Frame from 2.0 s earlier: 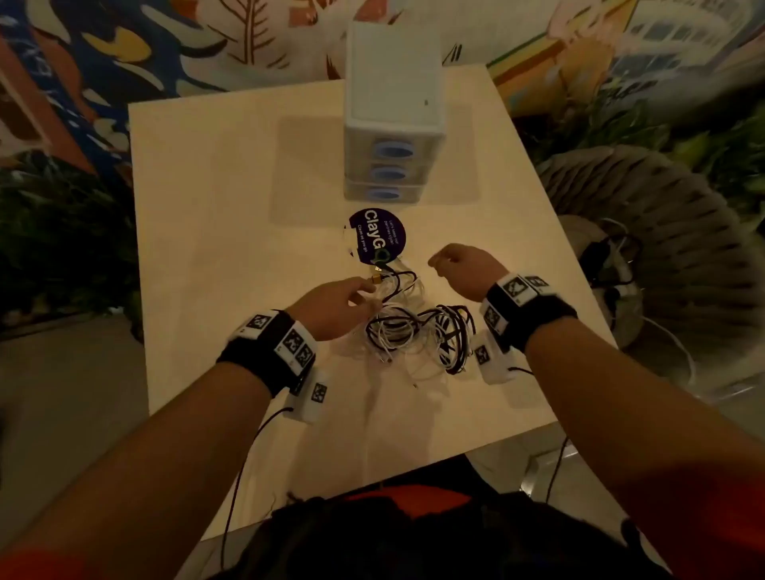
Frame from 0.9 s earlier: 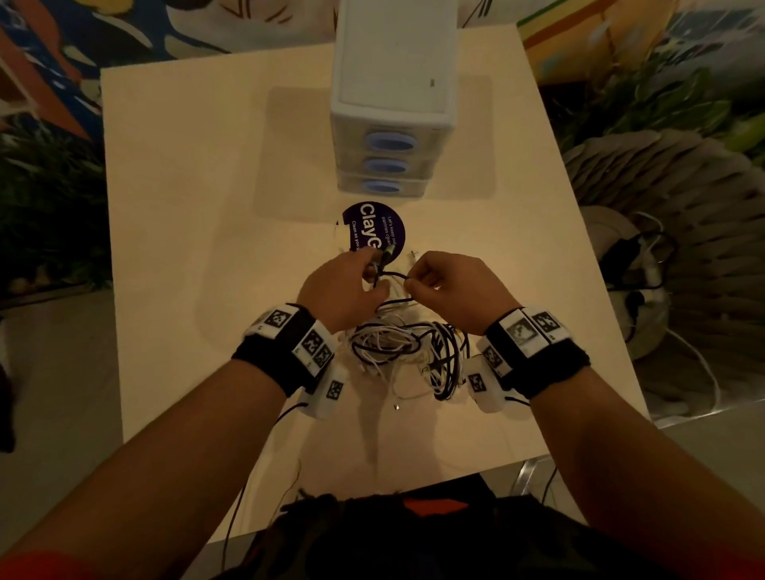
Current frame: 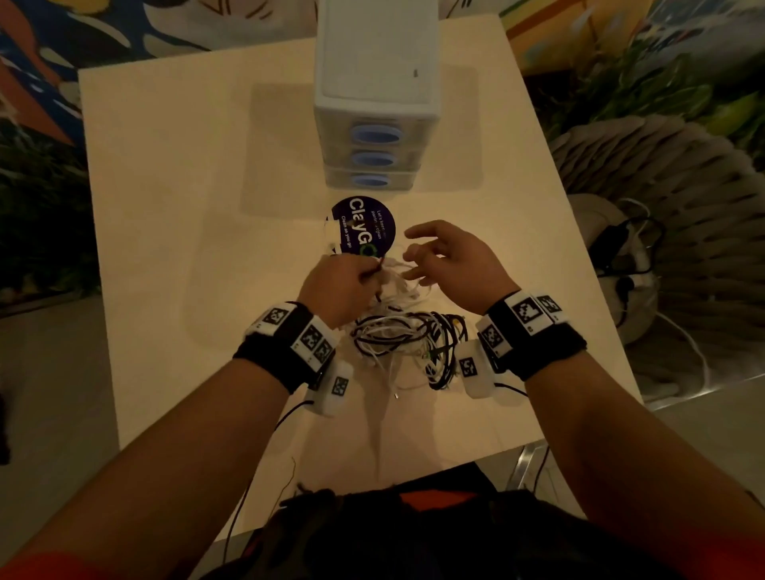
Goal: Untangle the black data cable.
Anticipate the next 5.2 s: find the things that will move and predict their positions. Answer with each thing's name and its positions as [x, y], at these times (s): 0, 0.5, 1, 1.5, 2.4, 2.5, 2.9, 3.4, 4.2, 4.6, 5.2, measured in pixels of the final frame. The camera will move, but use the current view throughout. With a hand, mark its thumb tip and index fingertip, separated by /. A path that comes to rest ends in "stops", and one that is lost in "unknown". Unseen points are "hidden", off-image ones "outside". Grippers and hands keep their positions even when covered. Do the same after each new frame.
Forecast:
black data cable: [433, 335] [433, 335] [441, 334] [447, 335] [449, 330] [450, 331] [448, 328] [447, 331] [449, 335] [463, 343] [447, 369]
tangle of white cables: [388, 321] [385, 306] [387, 298] [388, 298] [385, 293] [384, 293] [377, 297] [382, 297] [376, 293] [368, 285] [368, 285]
left hand: [382, 271]/[384, 282] [368, 252]/[377, 259] [388, 283]/[373, 242] [371, 267]/[369, 278] [359, 266]/[358, 285] [358, 267]/[354, 286] [352, 271]/[348, 293] [359, 274]/[363, 295] [350, 269]/[347, 282] [432, 347]/[416, 299] [377, 314]/[391, 333]
right hand: [416, 249]/[407, 241] [402, 291]/[401, 281] [416, 280]/[415, 271] [450, 284]/[440, 295] [433, 255]/[472, 288] [439, 254]/[459, 294] [503, 260]/[491, 265] [484, 286]/[463, 262] [480, 227]/[469, 237] [508, 207]/[500, 217] [410, 326]/[400, 314]

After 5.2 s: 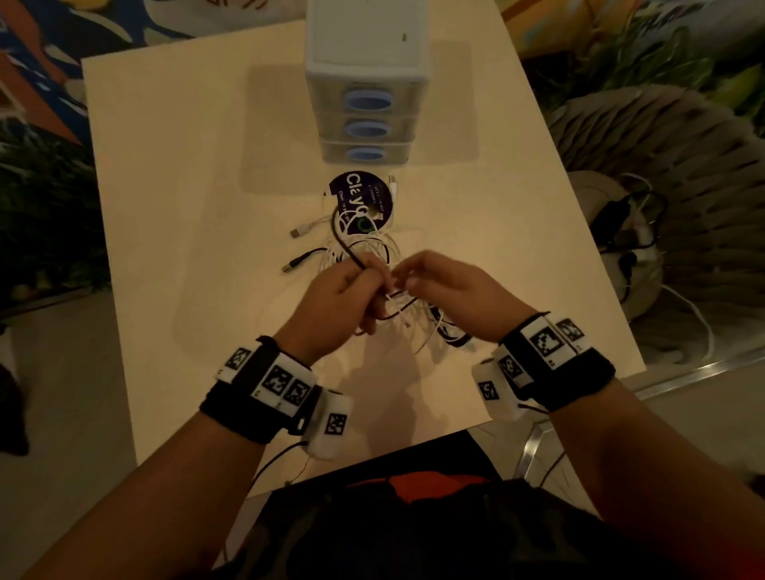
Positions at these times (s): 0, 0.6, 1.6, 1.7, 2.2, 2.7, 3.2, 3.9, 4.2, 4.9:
black data cable: [442, 323] [363, 307] [439, 307] [440, 311] [444, 329] [440, 304] [450, 299] [455, 281] [454, 282] [449, 285]
left hand: [373, 272]/[386, 290] [333, 254]/[329, 305] [362, 289]/[336, 309] [386, 301]/[368, 305] [374, 315]/[377, 296] [371, 315]/[380, 292] [403, 264]/[396, 273] [399, 288]/[391, 293] [403, 277]/[397, 282] [390, 285]/[386, 283]
right hand: [405, 281]/[395, 273] [409, 291]/[394, 290] [409, 267]/[410, 264] [406, 272]/[400, 270] [408, 288]/[416, 285] [433, 246]/[418, 247] [442, 258]/[438, 262] [466, 207]/[454, 224] [468, 195]/[489, 201] [443, 210]/[442, 219]

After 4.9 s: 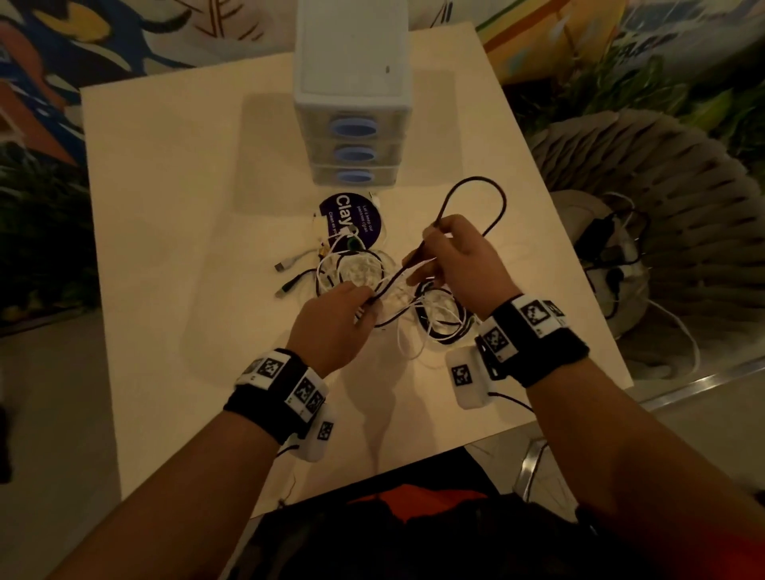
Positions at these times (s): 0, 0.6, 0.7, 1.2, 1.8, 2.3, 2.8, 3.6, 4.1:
black data cable: [435, 304] [430, 312] [433, 303] [400, 248] [418, 319] [425, 318] [436, 305] [441, 305] [438, 318]
tangle of white cables: [356, 271] [356, 271] [356, 271] [356, 271] [361, 280] [368, 288] [368, 288] [368, 288] [386, 264]
left hand: [378, 304]/[374, 302] [374, 297]/[376, 294] [366, 296]/[372, 295] [365, 301]/[370, 289] [358, 301]/[342, 262] [385, 297]/[383, 270] [304, 221]/[326, 235] [307, 274]/[314, 307] [403, 269]/[393, 279]
right hand: [427, 231]/[426, 240] [400, 264]/[396, 259] [415, 242]/[413, 235] [381, 269]/[379, 271] [404, 251]/[397, 252] [390, 238]/[388, 241] [472, 266]/[460, 260] [424, 254]/[448, 278] [410, 272]/[425, 289]

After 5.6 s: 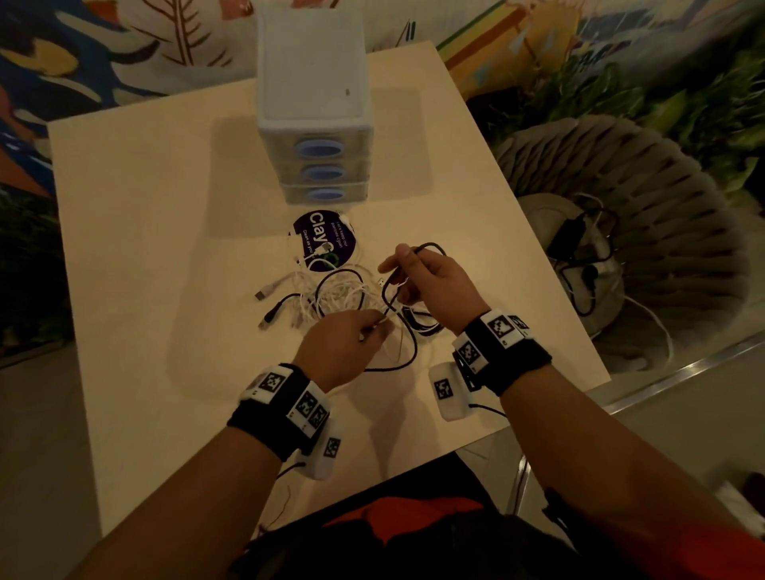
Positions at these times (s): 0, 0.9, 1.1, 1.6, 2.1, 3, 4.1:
black data cable: [414, 318] [417, 284] [416, 283] [415, 276] [417, 279] [411, 310] [421, 286]
tangle of white cables: [339, 297] [337, 283] [338, 288] [357, 304] [354, 323] [340, 294] [370, 300]
left hand: [391, 320]/[389, 330] [374, 289]/[376, 295] [382, 301]/[391, 299] [372, 284]/[376, 281] [371, 273]/[375, 261] [359, 302]/[366, 323] [404, 292]/[381, 247]
right hand: [402, 244]/[385, 271] [395, 312]/[393, 322] [390, 309]/[382, 320] [382, 298]/[389, 312] [366, 299]/[361, 297] [400, 238]/[386, 255] [418, 234]/[414, 240]

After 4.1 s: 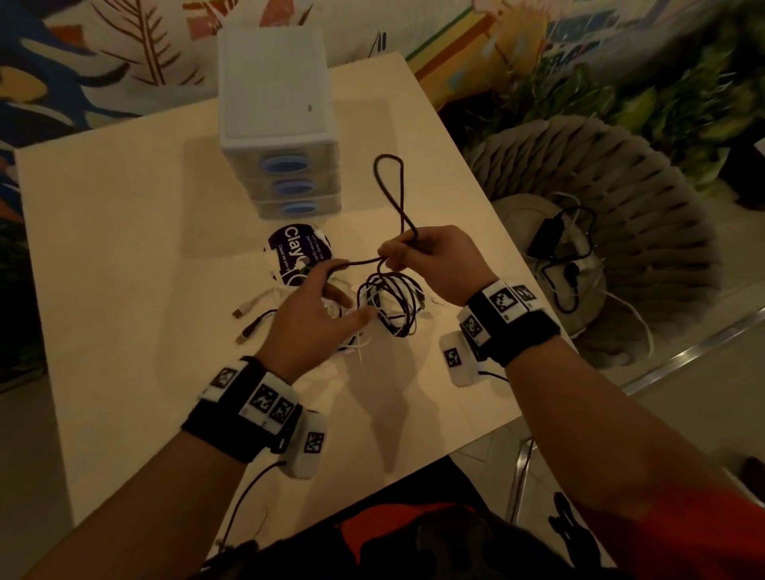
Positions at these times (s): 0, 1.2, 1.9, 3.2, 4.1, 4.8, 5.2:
black data cable: [392, 297] [389, 295] [388, 301] [385, 319] [403, 323] [404, 322] [401, 334]
tangle of white cables: [342, 313] [343, 327] [339, 343] stops
left hand: [375, 304]/[351, 260] [374, 259]/[368, 269] [371, 284]/[365, 286] [373, 287]/[372, 282] [363, 287]/[351, 285] [363, 299]/[360, 296] [356, 295]/[352, 289]
right hand: [386, 245]/[383, 251] [408, 295]/[399, 277] [404, 289]/[400, 285] [381, 305]/[390, 300] [414, 313]/[399, 308] [415, 313]/[410, 320] [382, 291]/[382, 314]

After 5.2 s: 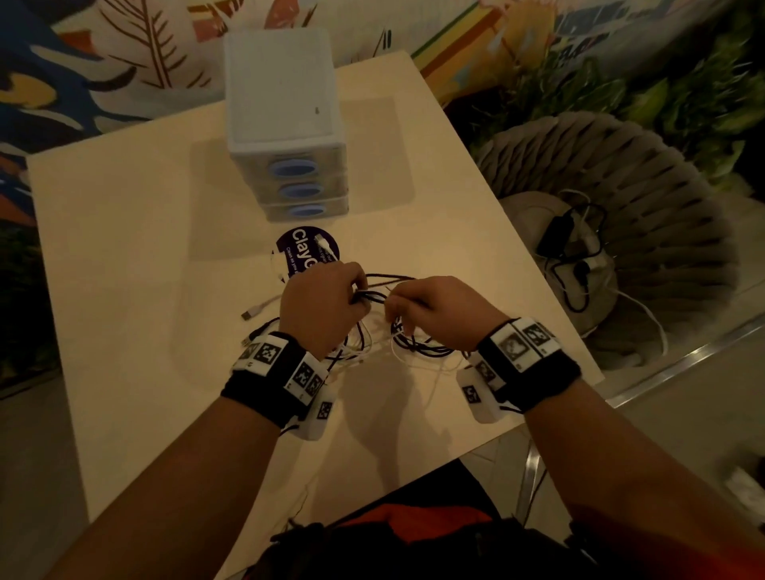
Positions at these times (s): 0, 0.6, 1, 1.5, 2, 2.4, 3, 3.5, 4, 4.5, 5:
black data cable: [411, 337] [408, 333] [415, 320] [404, 340] [407, 320] [409, 324] [400, 324] [388, 335] [399, 325] [397, 330] [400, 321]
tangle of white cables: [351, 342] [353, 340] [342, 333] [352, 335] [329, 330] [332, 341] [332, 341] [332, 341] [332, 341] [341, 348] [328, 345]
left hand: [365, 299]/[361, 292] [366, 291]/[355, 293] [362, 287]/[356, 288] [356, 288]/[352, 287] [337, 283]/[327, 282] [397, 313]/[398, 287] [369, 279]/[378, 254] [339, 252]/[343, 219] [378, 301]/[380, 303] [364, 304]/[360, 316] [343, 320]/[352, 304]
right hand: [392, 295]/[392, 318] [370, 281]/[375, 301] [421, 287]/[412, 299] [350, 278]/[376, 268] [412, 261]/[411, 276] [403, 246]/[401, 266] [385, 298]/[385, 284] [355, 305]/[355, 284] [374, 235]/[374, 273] [361, 298]/[357, 295] [406, 246]/[404, 250]

